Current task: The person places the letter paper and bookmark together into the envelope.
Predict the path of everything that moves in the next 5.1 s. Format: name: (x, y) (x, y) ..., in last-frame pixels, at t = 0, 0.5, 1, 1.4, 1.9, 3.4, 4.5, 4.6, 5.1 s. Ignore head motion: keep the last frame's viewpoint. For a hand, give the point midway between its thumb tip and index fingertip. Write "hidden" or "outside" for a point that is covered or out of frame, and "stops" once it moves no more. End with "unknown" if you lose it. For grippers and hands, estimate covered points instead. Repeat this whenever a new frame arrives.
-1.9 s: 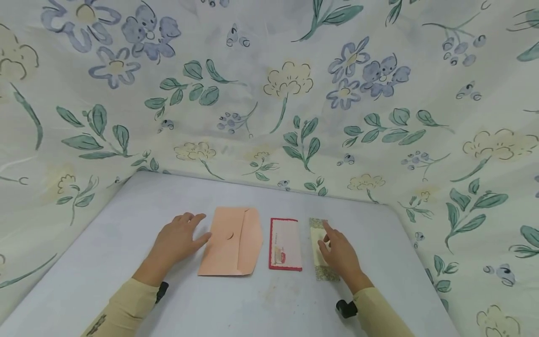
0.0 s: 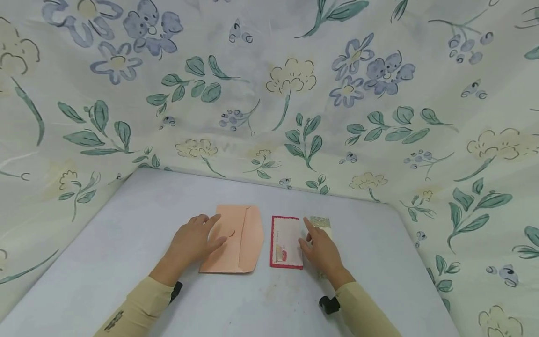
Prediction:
left hand: (209, 226) (213, 226) (216, 227) (218, 228) (222, 230) (229, 234) stops
right hand: (287, 228) (282, 228) (278, 227) (276, 227) (272, 228) (260, 231) (257, 233) stops

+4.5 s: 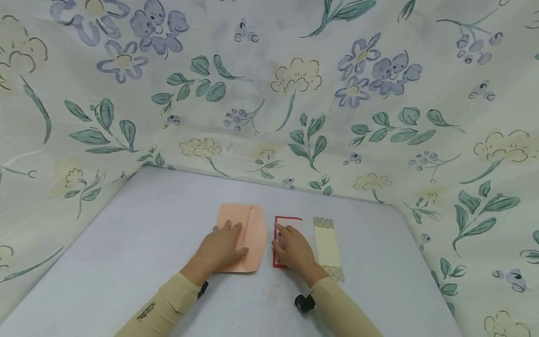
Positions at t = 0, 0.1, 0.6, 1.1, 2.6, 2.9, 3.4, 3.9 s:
left hand: (229, 235) (230, 235) (231, 235) (233, 234) (240, 242) (239, 241) (241, 239) (239, 236)

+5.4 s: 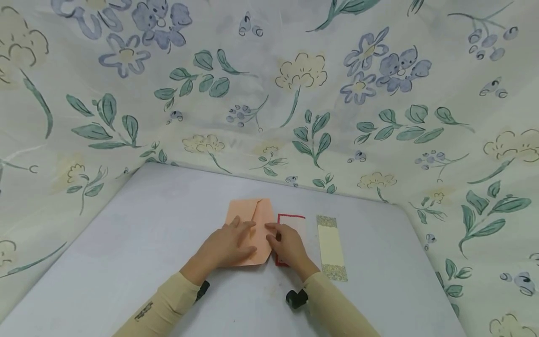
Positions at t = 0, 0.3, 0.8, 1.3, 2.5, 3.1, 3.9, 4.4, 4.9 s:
right hand: (254, 230) (256, 230) (258, 230) (262, 226) (277, 227) (283, 228) stops

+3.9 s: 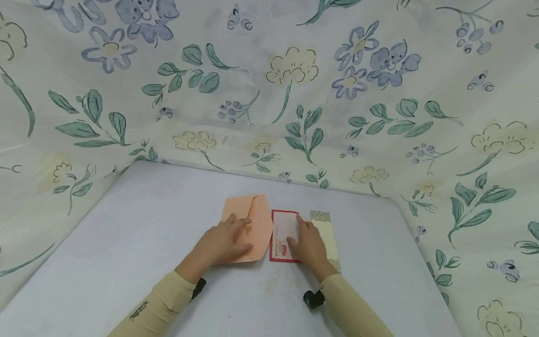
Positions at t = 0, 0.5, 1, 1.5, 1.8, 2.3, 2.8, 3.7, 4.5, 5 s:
red-bordered letter paper: (286, 237) (286, 237) (286, 236) (286, 235) (285, 235) (287, 234) (288, 231) (292, 229) (293, 227) (292, 224)
right hand: (279, 227) (278, 228) (277, 228) (275, 231) (275, 232) (277, 229) (281, 225) (285, 223) (288, 221) (287, 218)

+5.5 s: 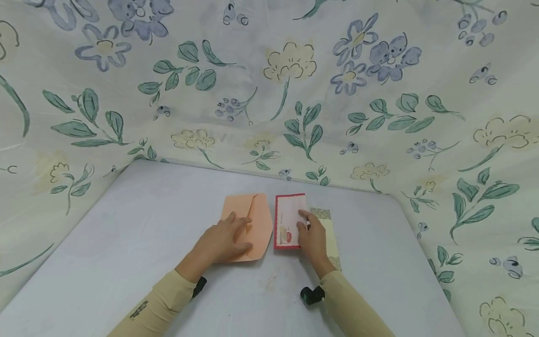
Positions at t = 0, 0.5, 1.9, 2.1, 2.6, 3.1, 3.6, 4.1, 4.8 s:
red-bordered letter paper: (291, 221) (288, 221) (284, 219) (283, 220) (281, 220) (277, 223) (273, 225) (269, 227) (265, 227)
right hand: (285, 216) (283, 214) (278, 213) (278, 214) (274, 214) (270, 216) (266, 219) (262, 221) (258, 222)

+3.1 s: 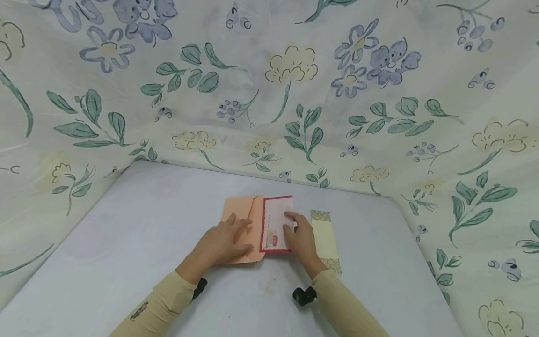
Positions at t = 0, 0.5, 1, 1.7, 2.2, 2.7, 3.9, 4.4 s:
red-bordered letter paper: (277, 225) (273, 227) (269, 228) (266, 229) (265, 230) (265, 230) (261, 228) (258, 229)
right hand: (271, 218) (267, 221) (263, 223) (259, 224) (258, 224) (260, 222) (255, 223) (251, 225)

